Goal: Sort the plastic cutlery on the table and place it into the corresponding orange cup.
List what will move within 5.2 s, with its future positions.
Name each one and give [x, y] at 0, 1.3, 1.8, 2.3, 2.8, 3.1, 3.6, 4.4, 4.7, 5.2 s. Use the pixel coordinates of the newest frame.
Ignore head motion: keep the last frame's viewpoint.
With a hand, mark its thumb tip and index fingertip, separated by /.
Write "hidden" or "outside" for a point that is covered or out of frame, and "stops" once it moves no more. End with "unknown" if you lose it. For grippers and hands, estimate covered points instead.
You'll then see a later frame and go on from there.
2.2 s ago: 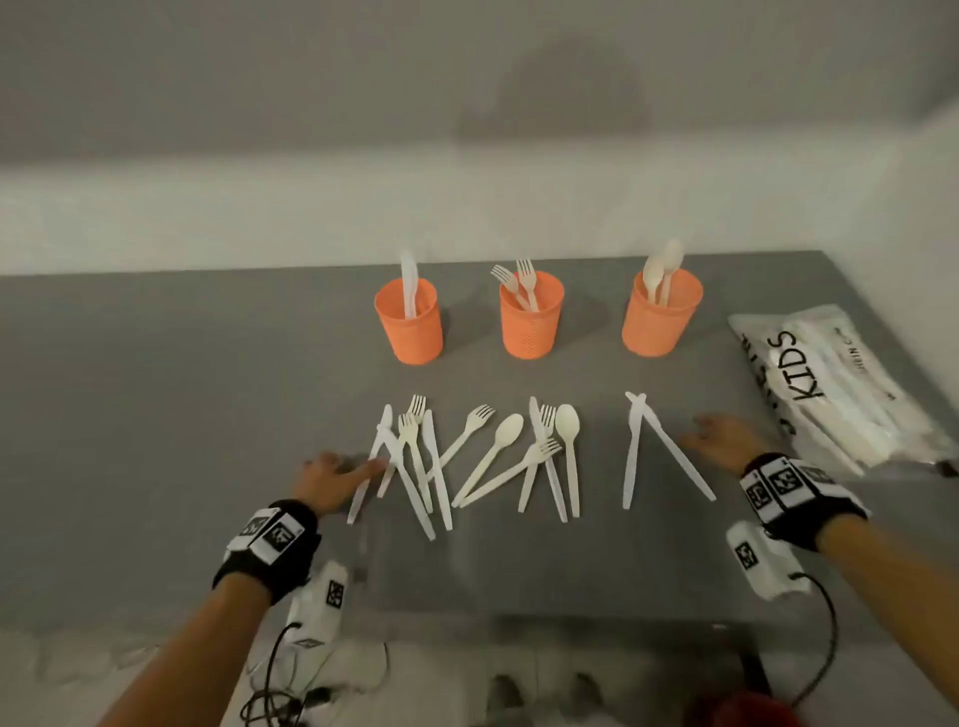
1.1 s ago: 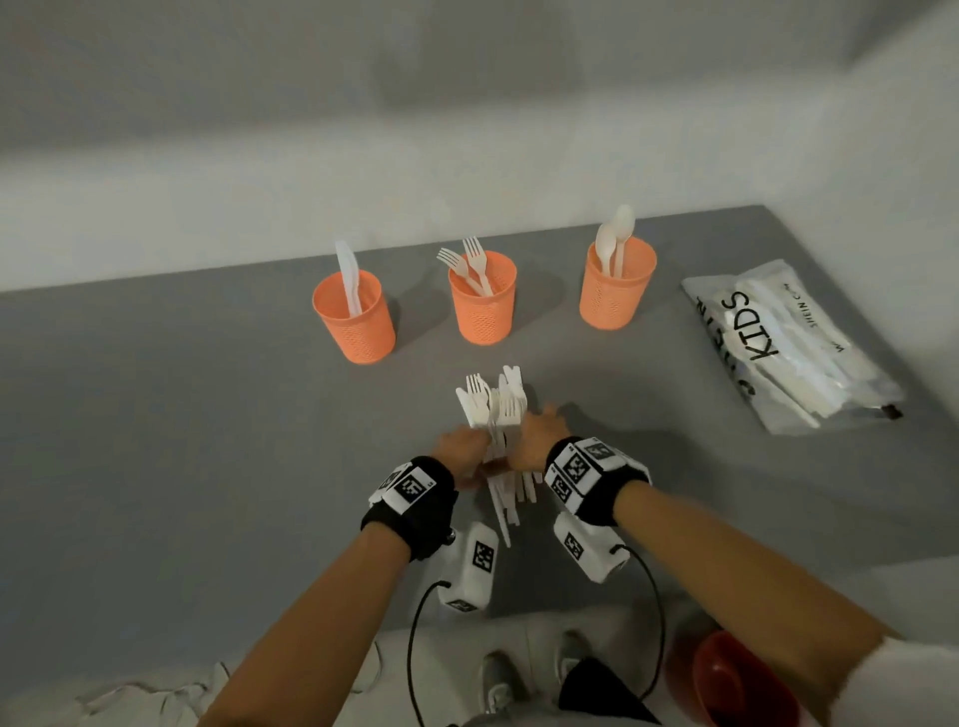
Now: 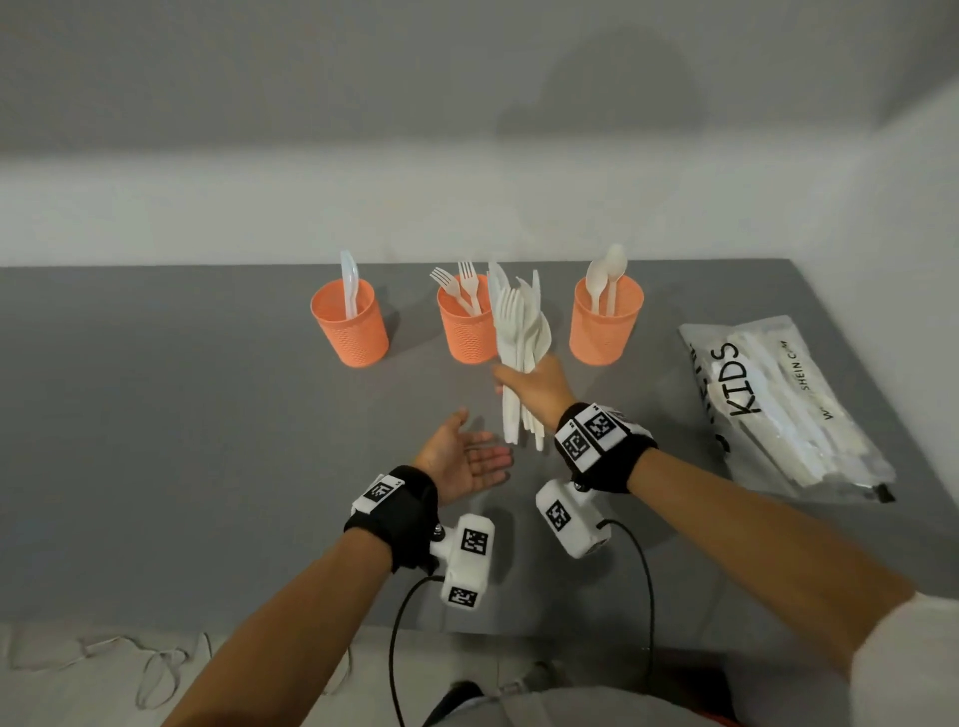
bunch of white plastic cutlery: [520, 354] [510, 327] [466, 356] [453, 361] [462, 363] [468, 375] [469, 375] [464, 368] [462, 371] [452, 374]
bunch of white plastic knives: hidden hidden hidden [381, 317] [385, 317] [358, 284] [400, 304] [379, 310] [355, 290] [387, 304]
left hand: [470, 409]/[500, 436] [468, 363]/[481, 373] [423, 309]/[430, 322] [417, 286]/[403, 303] [418, 286]/[424, 301] [365, 249]/[379, 265] [437, 288]/[437, 302] [392, 281]/[399, 295] [372, 251]/[369, 271] [427, 285]/[422, 301]
right hand: [499, 374]/[497, 369] [480, 331]/[481, 333] [433, 357]/[429, 353] [422, 368]/[413, 358] [429, 362]/[417, 347] [436, 375]/[419, 365] [438, 372]/[436, 363] [432, 356]/[436, 357] [423, 355]/[436, 362] [419, 365]/[425, 378]

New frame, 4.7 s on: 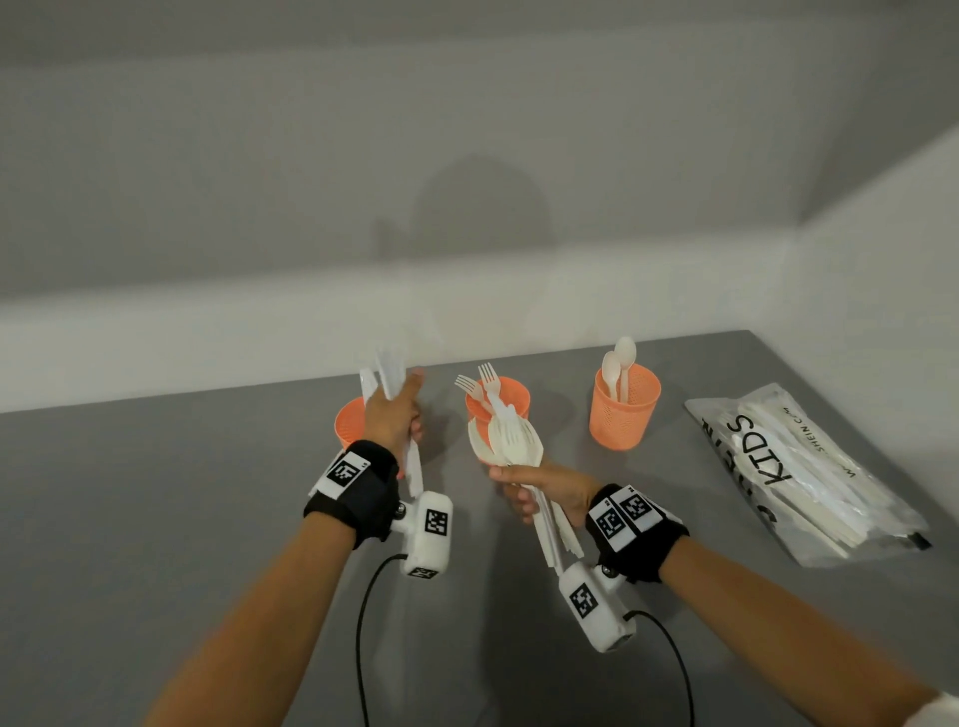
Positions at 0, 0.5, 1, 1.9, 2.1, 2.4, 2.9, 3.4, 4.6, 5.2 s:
bunch of white plastic cutlery: [529, 483] [522, 488] [525, 498] [514, 454] [519, 468] [511, 458] [504, 461] [520, 455] [510, 481] [572, 468]
bunch of white plastic knives: [402, 412] [439, 422] [408, 404] [450, 406] [437, 405] [447, 438] [349, 381] [347, 379] [367, 410] [367, 410]
left hand: [415, 371]/[416, 392] [477, 399]/[475, 415] [414, 364]/[432, 381] [481, 403]/[474, 416] [455, 390]/[456, 397] [477, 413]/[474, 439] [358, 340]/[366, 377] [363, 363]/[363, 375] [477, 437]/[476, 472] [519, 426]/[542, 445]
right hand: [484, 471]/[498, 476] [483, 482]/[496, 496] [482, 499]/[488, 499] [484, 460]/[491, 454] [489, 441]/[497, 458] [483, 428]/[483, 437] [477, 433]/[476, 442] [492, 430]/[494, 443] [485, 456]/[470, 458] [542, 443]/[528, 452]

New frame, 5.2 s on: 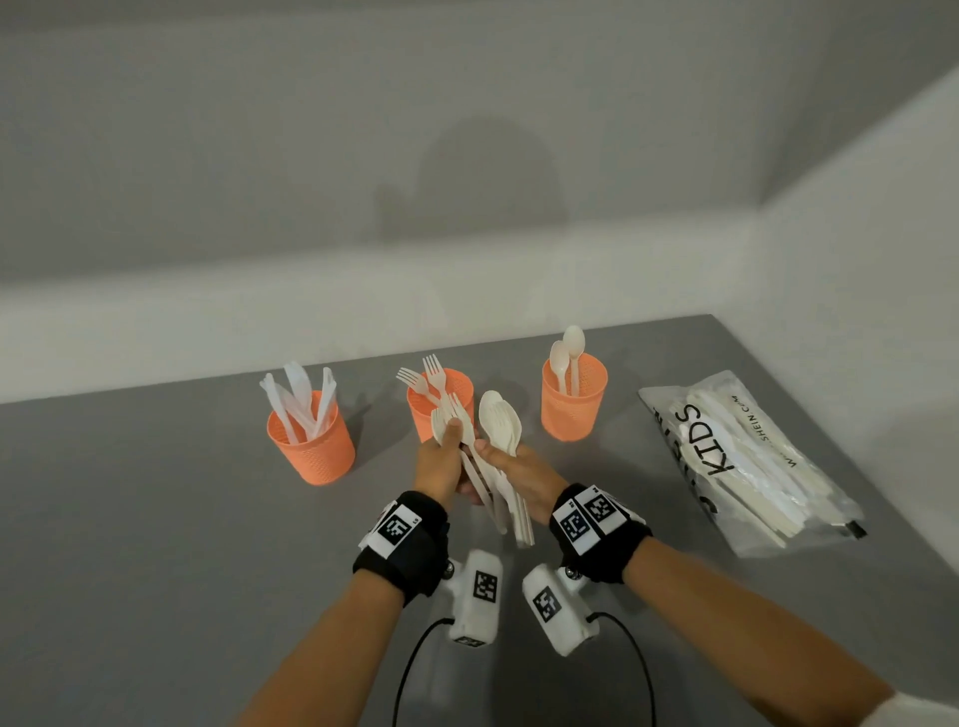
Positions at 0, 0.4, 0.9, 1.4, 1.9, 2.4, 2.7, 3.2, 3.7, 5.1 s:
bunch of white plastic cutlery: [505, 465] [515, 455] [514, 461] [516, 468] [509, 441] [508, 421] [502, 418] [512, 417] [512, 407] [565, 357]
bunch of white plastic forks: [463, 450] [461, 444] [458, 438] [448, 418] [465, 472] [425, 423] [458, 418] [463, 433] [474, 431] [413, 377]
left hand: [454, 422]/[478, 441] [448, 411]/[473, 417] [490, 424]/[488, 422] [481, 417]/[474, 418] [487, 424]/[498, 446] [450, 405]/[447, 416] [496, 410]/[488, 416] [476, 409]/[484, 414] [490, 407]/[502, 413] [457, 358]/[448, 359]
right hand: [474, 439]/[460, 449] [484, 435]/[464, 445] [483, 445]/[483, 457] [484, 433]/[473, 458] [484, 422]/[483, 444] [508, 433]/[503, 429] [503, 435]/[507, 420] [504, 428]/[501, 424] [508, 411]/[505, 417] [565, 360]/[563, 336]

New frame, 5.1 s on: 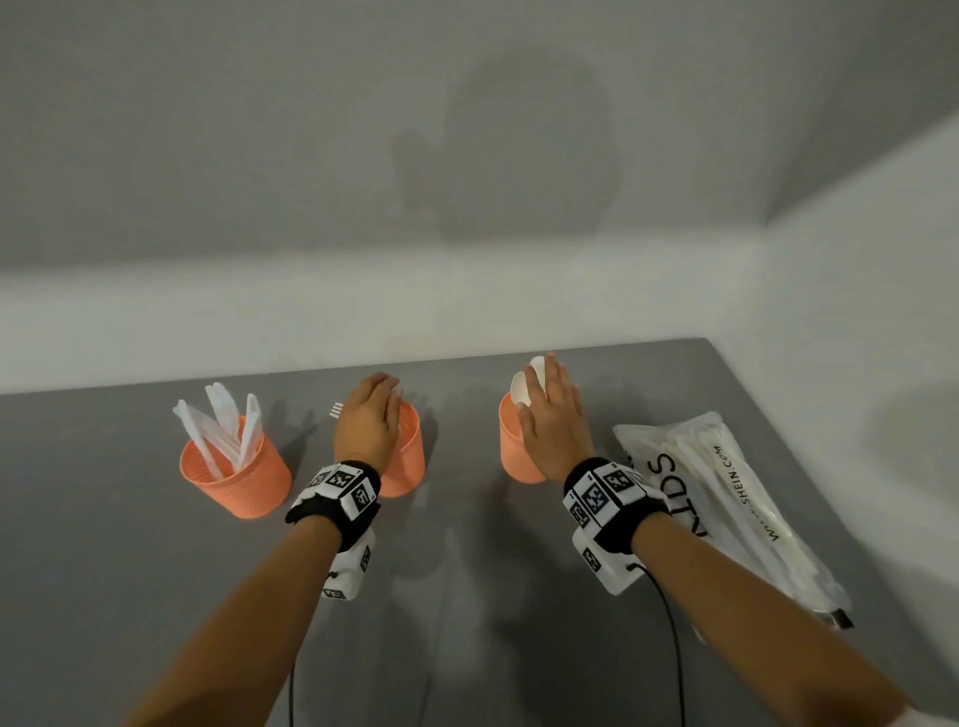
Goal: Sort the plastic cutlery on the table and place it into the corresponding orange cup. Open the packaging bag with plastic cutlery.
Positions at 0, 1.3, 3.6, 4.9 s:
bunch of white plastic forks: [352, 408] [382, 415] stops
printed translucent zip bag: [731, 513] hidden hidden [478, 545]

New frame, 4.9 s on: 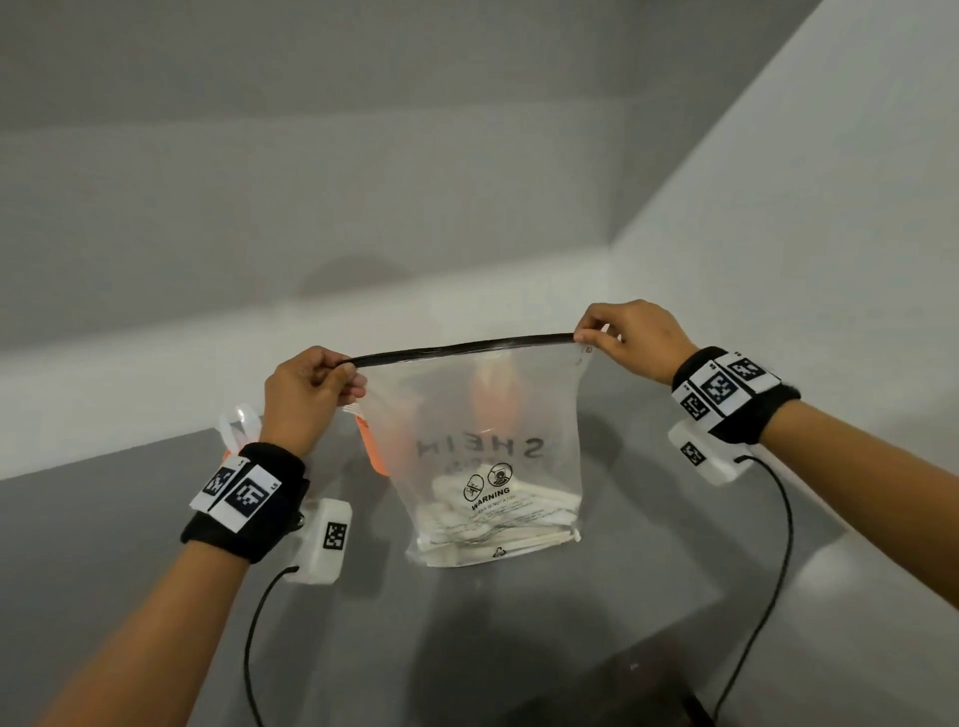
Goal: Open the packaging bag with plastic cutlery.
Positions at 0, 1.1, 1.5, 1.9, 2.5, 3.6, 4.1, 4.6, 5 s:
printed translucent zip bag: [482, 457] [487, 490] [486, 499] [492, 507] [487, 514] [474, 507] [468, 531] [478, 506] [490, 513]
left hand: [347, 364]/[354, 369] [443, 436]/[414, 412] [406, 448]/[415, 454] [447, 482]/[446, 491] [435, 487]/[452, 488] [426, 472]/[431, 488] [432, 535]/[423, 518] [398, 523]/[413, 493] [431, 540]/[427, 482]
right hand: [578, 335]/[580, 341] [553, 380]/[546, 384] [538, 426]/[526, 436] [569, 440]/[558, 442] [531, 528]/[539, 544] [554, 461]/[510, 485] [502, 560]/[511, 550] [562, 510]/[539, 484] [555, 519]/[523, 478]

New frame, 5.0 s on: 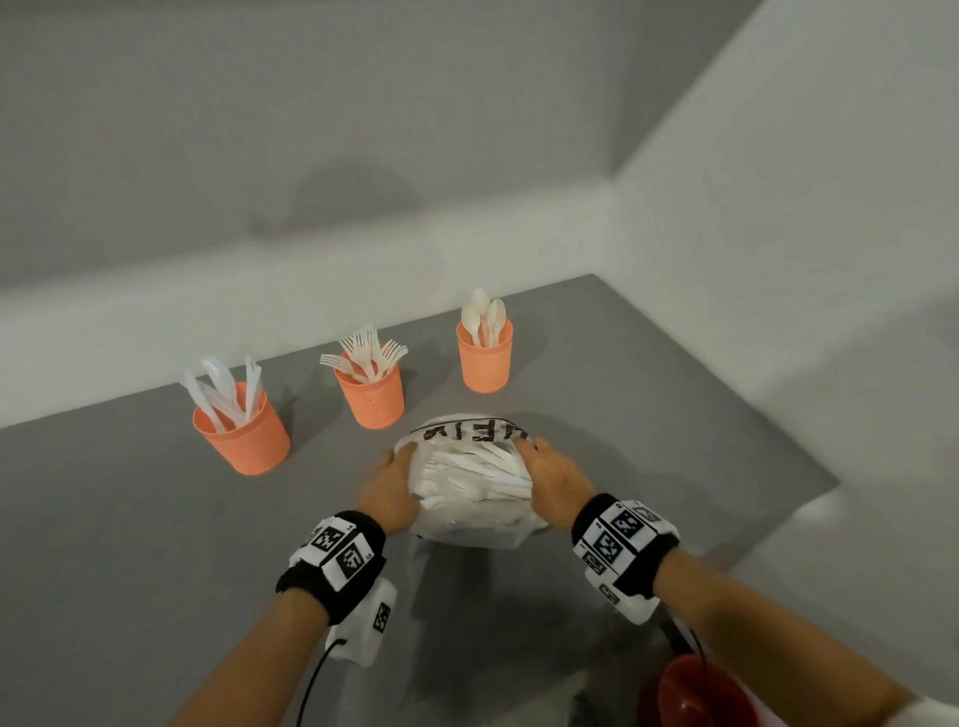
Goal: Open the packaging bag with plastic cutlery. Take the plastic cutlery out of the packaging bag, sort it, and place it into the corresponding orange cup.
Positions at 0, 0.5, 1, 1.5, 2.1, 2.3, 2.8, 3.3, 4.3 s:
printed translucent zip bag: [472, 480] [594, 398] [599, 396] [594, 396] [596, 397] [589, 402] stops
bunch of white plastic cutlery: hidden hidden hidden [565, 403] [579, 391] [561, 365] [442, 409] [398, 435] [415, 399]
left hand: [414, 500]/[410, 440] [546, 416]/[534, 372] [541, 414]/[529, 370] [542, 413]/[524, 372] [533, 405]/[534, 375] [508, 388]/[519, 383] [409, 427]/[448, 451] [384, 479]/[414, 478] [378, 361]/[376, 368]
right hand: [542, 479]/[510, 436] [655, 420]/[624, 366] [598, 442]/[587, 397] [584, 426]/[583, 400] [584, 413]/[579, 394] [542, 379]/[547, 376] [409, 409]/[411, 408] [362, 432]/[375, 436] [393, 422]/[397, 420]

